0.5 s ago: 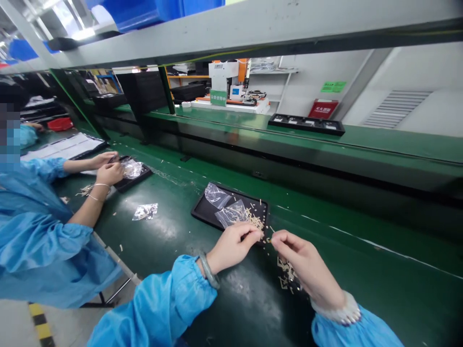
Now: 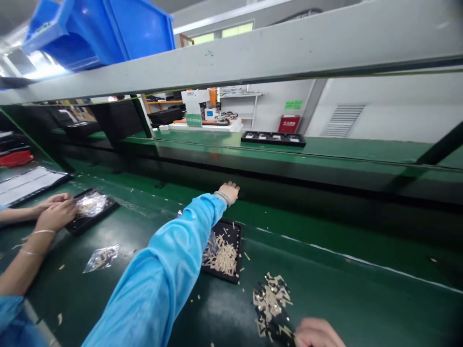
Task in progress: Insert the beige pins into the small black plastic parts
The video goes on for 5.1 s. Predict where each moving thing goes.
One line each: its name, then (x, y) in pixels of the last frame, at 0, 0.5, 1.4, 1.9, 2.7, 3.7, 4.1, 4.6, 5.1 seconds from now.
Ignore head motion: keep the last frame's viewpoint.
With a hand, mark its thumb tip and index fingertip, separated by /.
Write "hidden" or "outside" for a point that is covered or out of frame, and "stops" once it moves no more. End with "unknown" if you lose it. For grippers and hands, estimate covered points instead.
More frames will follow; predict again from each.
small black plastic part: (238, 196) (255, 203) (205, 342) (194, 342) (197, 340) (195, 339) (195, 340) (207, 340) outside
beige pin with metal clip: hidden hidden (239, 342) (230, 337) (233, 337) (229, 334) (229, 336) (236, 341) hidden
left hand: (241, 197)/(241, 191) (244, 203)/(255, 200) (229, 297)/(227, 286) (226, 300)/(222, 289) (220, 284)/(221, 289) (211, 288)/(217, 291) (211, 290)/(218, 294) (226, 290)/(227, 299) (258, 334)/(256, 326)

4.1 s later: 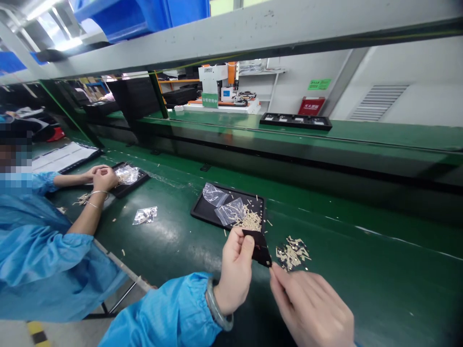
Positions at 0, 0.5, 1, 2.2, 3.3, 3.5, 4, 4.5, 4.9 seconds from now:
small black plastic part: (259, 248) (266, 251) (289, 265) (289, 267) (348, 197) stops
beige pin with metal clip: hidden hidden hidden hidden hidden hidden hidden (301, 262) (278, 252)
left hand: (252, 233)/(255, 237) (265, 234)/(262, 243) (291, 265)/(287, 262) (276, 263)/(288, 273) (272, 254)/(276, 252) (285, 261)/(286, 263) (312, 274)/(306, 272) (300, 263)/(301, 266) (280, 243)/(278, 256)
right hand: (274, 274)/(272, 272) (295, 281)/(279, 264) (294, 271)/(296, 275) (290, 276)/(295, 289) (323, 237)/(318, 233) (324, 268)/(321, 265) (323, 272)/(317, 270) (306, 267)/(301, 264) (291, 260)/(279, 253)

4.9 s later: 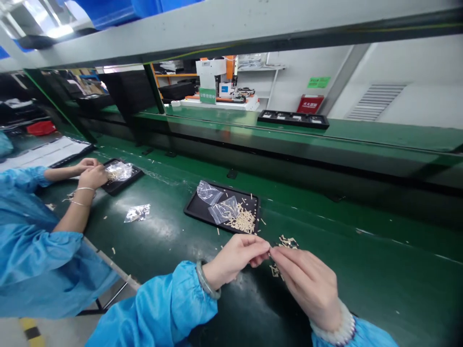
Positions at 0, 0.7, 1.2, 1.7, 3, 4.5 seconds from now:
beige pin with metal clip: (269, 252) (263, 243) (256, 231) (251, 221) (244, 219) (246, 217)
left hand: (270, 243)/(268, 256) (262, 238)/(260, 246) (252, 232)/(257, 236) (245, 223)/(250, 229) (240, 219)/(243, 223) (241, 219)/(244, 227)
right hand: (281, 260)/(270, 253) (279, 262)/(263, 252) (262, 239)/(257, 236) (258, 220)/(254, 224) (247, 224)/(243, 223) (250, 217)/(246, 219)

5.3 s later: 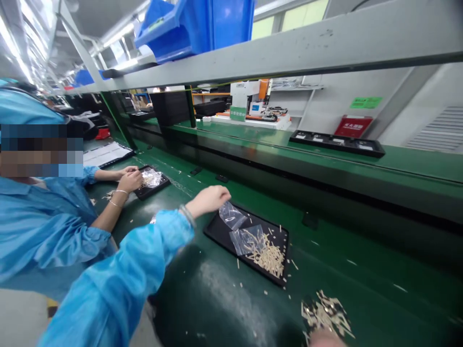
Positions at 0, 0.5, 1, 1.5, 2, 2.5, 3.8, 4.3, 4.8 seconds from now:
small black plastic part: (222, 177) (224, 176) (274, 224) (324, 319) (308, 313) (299, 304) (302, 310) (297, 311) (296, 313)
beige pin with metal clip: hidden hidden hidden outside outside (305, 326) (299, 327) stops
left hand: (229, 197)/(228, 200) (229, 179)/(228, 175) (253, 213)/(271, 216) (303, 290)/(305, 260) (286, 284)/(296, 269) (289, 290)/(295, 270) (299, 306)/(298, 274) (304, 303)/(287, 282) (301, 303)/(287, 289)

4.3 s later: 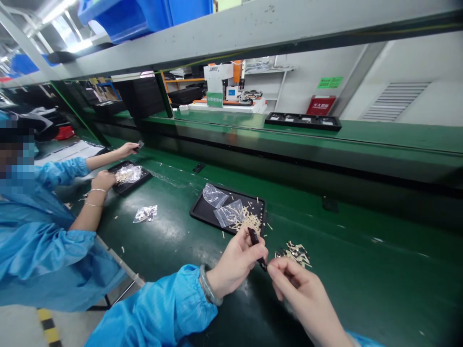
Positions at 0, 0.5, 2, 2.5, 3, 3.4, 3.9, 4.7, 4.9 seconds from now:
small black plastic part: (258, 249) (257, 250) (247, 248) (274, 258) (268, 258) (266, 258) (267, 262) (270, 265) (271, 266)
beige pin with metal clip: (266, 267) (267, 269) (258, 263) hidden hidden hidden hidden hidden hidden
left hand: (269, 247)/(259, 238) (267, 248)/(259, 243) (262, 240)/(256, 237) (269, 249)/(275, 243) (269, 253)/(272, 259) (265, 255)/(273, 262) (263, 258)/(275, 267) (264, 262)/(277, 271) (266, 262)/(278, 271)
right hand: (269, 265)/(271, 280) (268, 264)/(274, 282) (286, 273)/(275, 259) (281, 261)/(276, 261) (275, 264)/(274, 268) (275, 266)/(275, 272) (271, 270)/(275, 276) (271, 274)/(279, 283) (272, 267)/(281, 280)

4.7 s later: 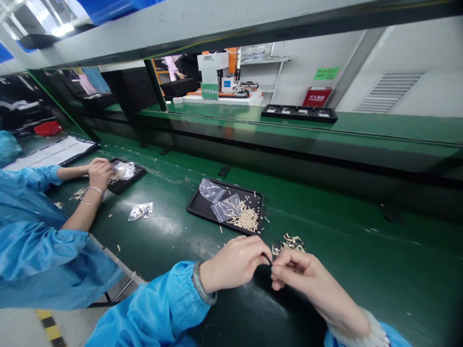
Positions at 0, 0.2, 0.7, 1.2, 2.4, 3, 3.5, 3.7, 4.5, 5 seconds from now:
small black plastic part: (269, 261) (271, 261) (269, 235) hidden (352, 195) stops
beige pin with metal clip: hidden hidden hidden hidden hidden (285, 255) (293, 260) (292, 258) (262, 230) (251, 226)
left hand: (262, 255)/(274, 264) (264, 256)/(276, 264) (265, 255)/(272, 227) (270, 262)/(274, 253) (287, 259)/(286, 259) (285, 251)/(286, 259) (287, 261)/(294, 260) (288, 257)/(292, 253) (257, 230)/(261, 235) (246, 226)/(253, 231)
right hand: (269, 267)/(277, 276) (270, 260)/(279, 272) (282, 230)/(281, 233) (303, 229)/(299, 223) (300, 259)/(292, 255) (287, 261)/(283, 267) (301, 259)/(298, 269) (297, 260)/(295, 269) (268, 237)/(264, 235) (255, 228)/(249, 229)

